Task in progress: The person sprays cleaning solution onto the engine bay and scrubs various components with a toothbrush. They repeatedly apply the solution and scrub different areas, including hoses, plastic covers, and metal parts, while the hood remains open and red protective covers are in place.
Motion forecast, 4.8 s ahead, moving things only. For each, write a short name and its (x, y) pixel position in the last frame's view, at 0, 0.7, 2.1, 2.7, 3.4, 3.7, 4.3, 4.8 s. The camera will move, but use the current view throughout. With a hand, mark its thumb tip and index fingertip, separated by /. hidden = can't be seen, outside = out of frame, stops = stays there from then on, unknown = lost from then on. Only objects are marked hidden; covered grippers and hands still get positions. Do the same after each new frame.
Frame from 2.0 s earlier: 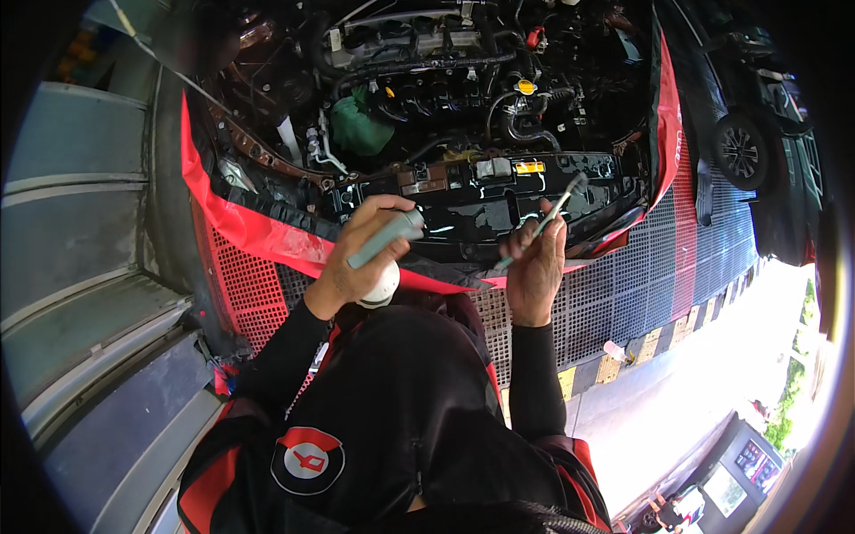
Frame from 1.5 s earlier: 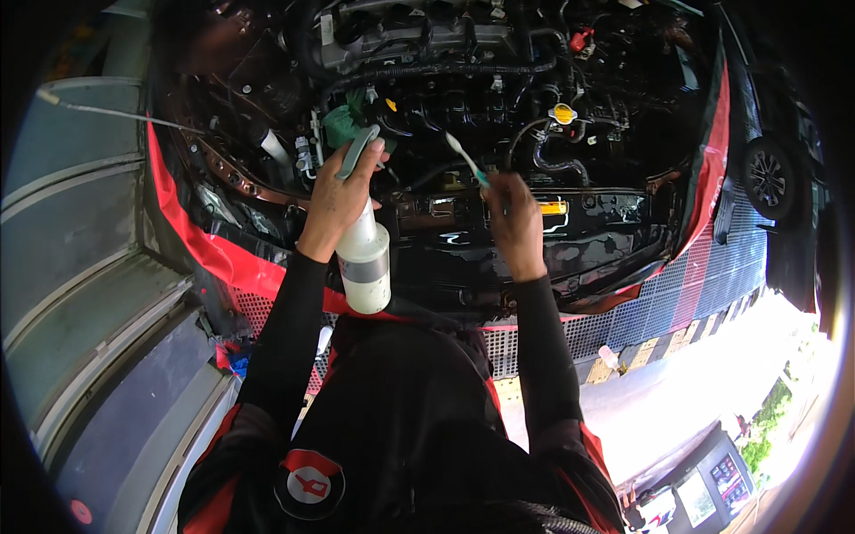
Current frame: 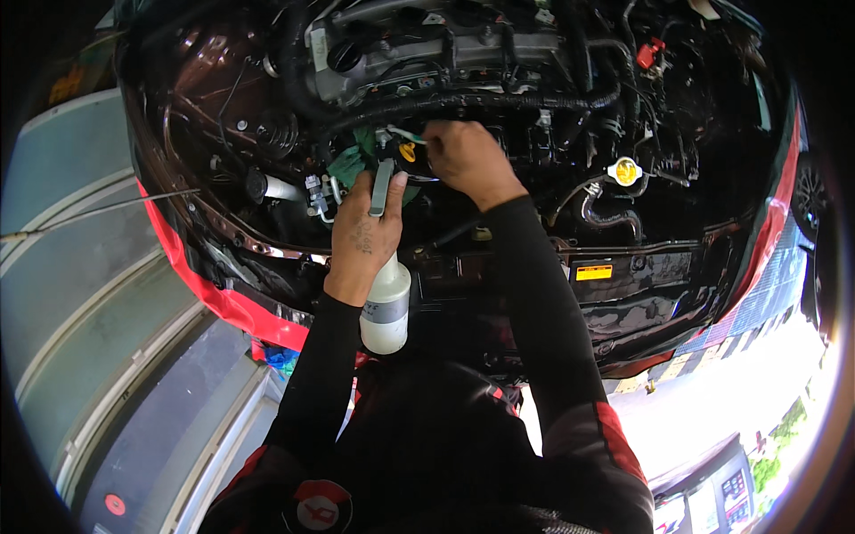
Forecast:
white spray bottle with grey trigger: (385, 275) (381, 284) (384, 303) (400, 291) (401, 294) stops
green and white toothbrush: (421, 140) (435, 125) hidden (468, 117) (485, 128) (486, 113) hidden hidden
left hand: (401, 176)/(382, 194) (393, 183)/(385, 199) (390, 199)/(384, 202) (406, 182)/(398, 185) (413, 188)/(405, 190) (415, 200)/(407, 209) (429, 199)/(420, 205) (421, 196)/(419, 195)
right hand: (433, 140)/(429, 137) (455, 144)/(452, 127) (453, 118)/(446, 108) (475, 115)/(475, 112) (498, 138)/(499, 135) (500, 122)/(502, 115) (513, 112)/(494, 89) (519, 119)/(512, 107)

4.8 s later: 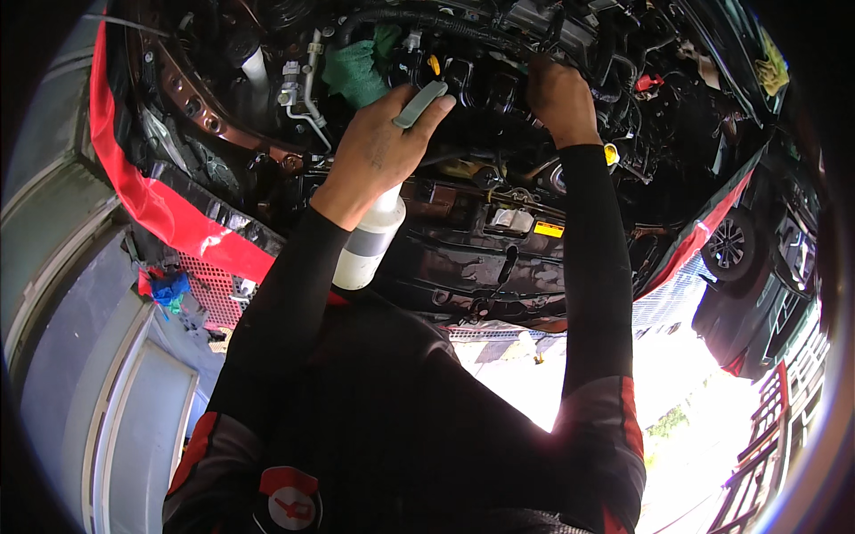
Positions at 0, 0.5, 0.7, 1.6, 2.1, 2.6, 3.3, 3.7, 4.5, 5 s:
white spray bottle with grey trigger: (381, 211) (392, 215) (390, 215) (405, 211) (401, 218) (410, 232) stops
left hand: (450, 107)/(427, 110) (467, 110)/(433, 121) (468, 110)/(435, 120) (481, 115)/(452, 125) (475, 121)/(448, 131) (492, 143)/(465, 138) (498, 138)/(464, 142) (492, 145)/(464, 143) (472, 151)/(457, 132) (486, 149)/(465, 149)
right hand: (531, 81)/(526, 70) (526, 71)/(528, 67) (524, 77)/(527, 73) (534, 104)/(539, 104) (538, 103)/(541, 98) (543, 107)/(552, 102) (551, 115)/(557, 110) (515, 97)/(521, 93) (515, 116)/(521, 110) (555, 122)/(557, 116)

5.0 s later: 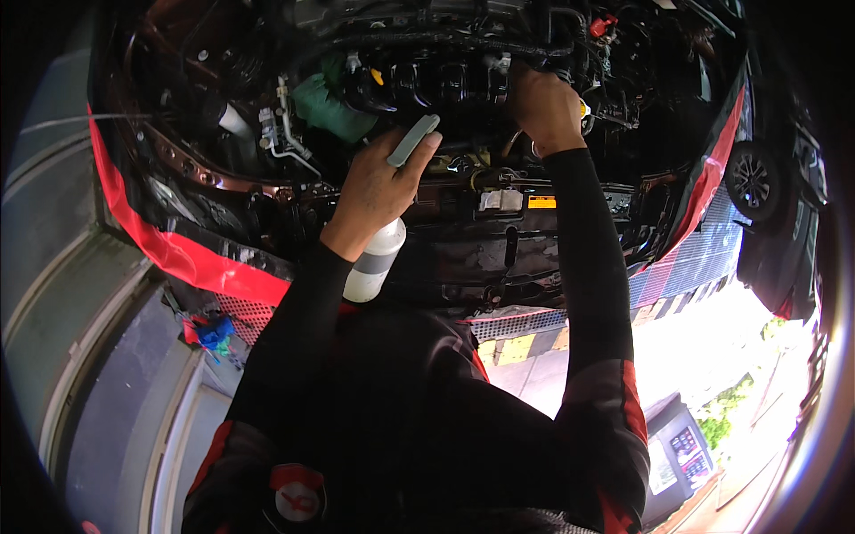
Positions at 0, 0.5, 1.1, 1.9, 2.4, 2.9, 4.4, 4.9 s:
white spray bottle with grey trigger: (386, 232) (389, 238) (388, 232) (383, 226) (371, 223) stops
green and white toothbrush: (490, 70) (494, 76) (486, 85) (476, 97) (452, 110) hidden hidden (438, 97)
left hand: (436, 138)/(426, 144) (440, 138)/(426, 154) (439, 140)/(423, 146) (427, 128)/(407, 136) (410, 125)/(391, 130) (411, 122)/(389, 127) (400, 120)/(383, 126) (408, 123)/(388, 121)
right hand: (515, 94)/(516, 87) (504, 70)/(506, 69) (483, 100)/(485, 113) (482, 113)/(481, 114) (461, 117)/(470, 110) (430, 107)/(434, 102) (424, 97)/(428, 92) (435, 116)/(440, 112)

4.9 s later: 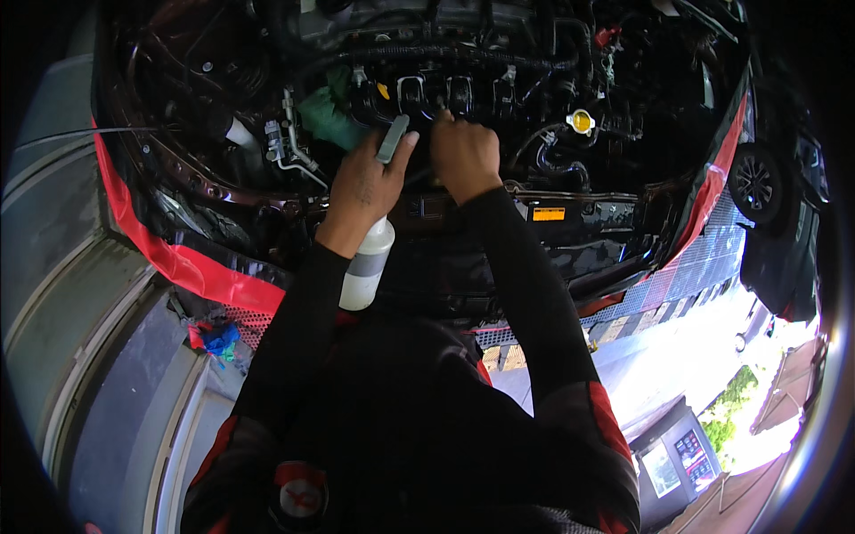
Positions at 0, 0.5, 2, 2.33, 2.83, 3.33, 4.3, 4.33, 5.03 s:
white spray bottle with grey trigger: (375, 235) (371, 234) (363, 242) (347, 252) (344, 259) (327, 258) (332, 275) (332, 275) (343, 275)
green and white toothbrush: (444, 109) (435, 111) (442, 113) (435, 110) (434, 124) (401, 123) (428, 113) (422, 110) (454, 109)
left hand: (414, 139)/(395, 135) (408, 136)/(389, 139) (402, 141)/(380, 151) (383, 147)/(360, 161) (373, 157)/(353, 154) (336, 146)/(329, 156) (363, 168)/(355, 177) (363, 168)/(355, 177) (384, 176)/(376, 175)
right hand: (440, 129)/(446, 124) (446, 124)/(451, 122) (461, 127)/(458, 119) (448, 129)/(446, 116) (448, 130)/(447, 123) (413, 121)/(412, 115) (449, 111)/(438, 102) (445, 111)/(431, 101) (476, 104)/(470, 101)

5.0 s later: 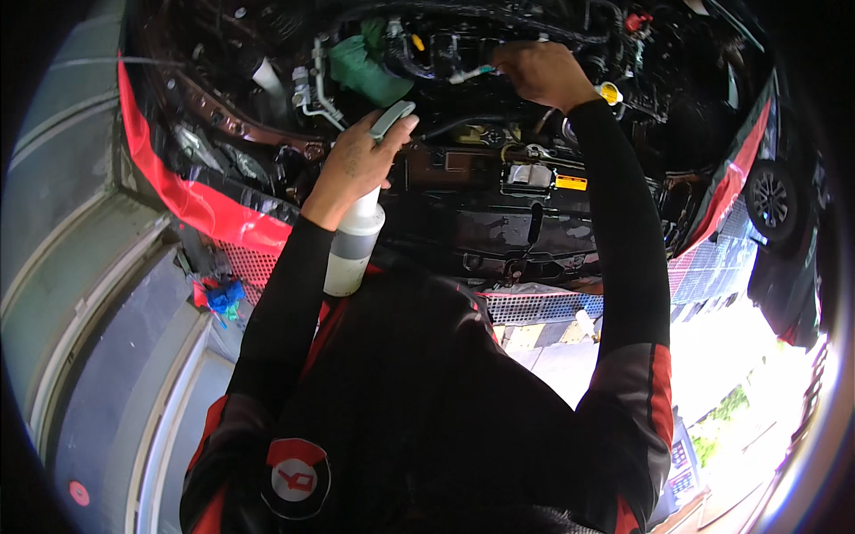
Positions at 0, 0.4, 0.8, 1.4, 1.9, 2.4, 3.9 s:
white spray bottle with grey trigger: (361, 218) (360, 213) (352, 218) (334, 259) (351, 274) (330, 280) (250, 46)
green and white toothbrush: (485, 69) (489, 79) (507, 107) (487, 255) (482, 282) (460, 295) (399, 228)
left hand: (412, 119)/(403, 123) (412, 120)/(400, 120) (404, 123)/(392, 127) (397, 194)/(388, 177) (421, 217)/(405, 201) (384, 231)/(375, 214) outside
right hand: (507, 67)/(501, 63) (508, 85)/(494, 72) (521, 125)/(519, 111) (495, 274)/(496, 264) (490, 301)/(493, 291) (459, 314)/(469, 301) (392, 253)/(392, 238)

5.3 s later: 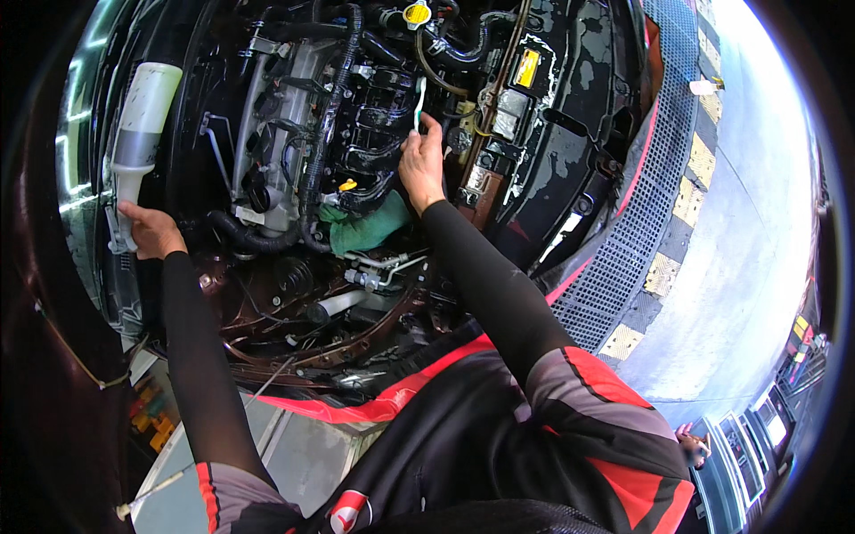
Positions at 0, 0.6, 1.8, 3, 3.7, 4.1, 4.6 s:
white spray bottle with grey trigger: (135, 154) (121, 153) (328, 239) (284, 273) stops
green and white toothbrush: (417, 120) (403, 124) (413, 174) (412, 173) (402, 141) (398, 137) (391, 134)
left hand: (123, 206)/(131, 209) (90, 217)/(91, 195) (293, 205)/(307, 212) (300, 301)/(268, 304) (341, 167)/(307, 136) stops
right hand: (409, 131)/(416, 117) (409, 149)/(411, 127) (433, 202)/(422, 172) (434, 201)/(421, 173) (407, 162)/(410, 143) (405, 163)/(402, 138) (404, 162)/(402, 135)

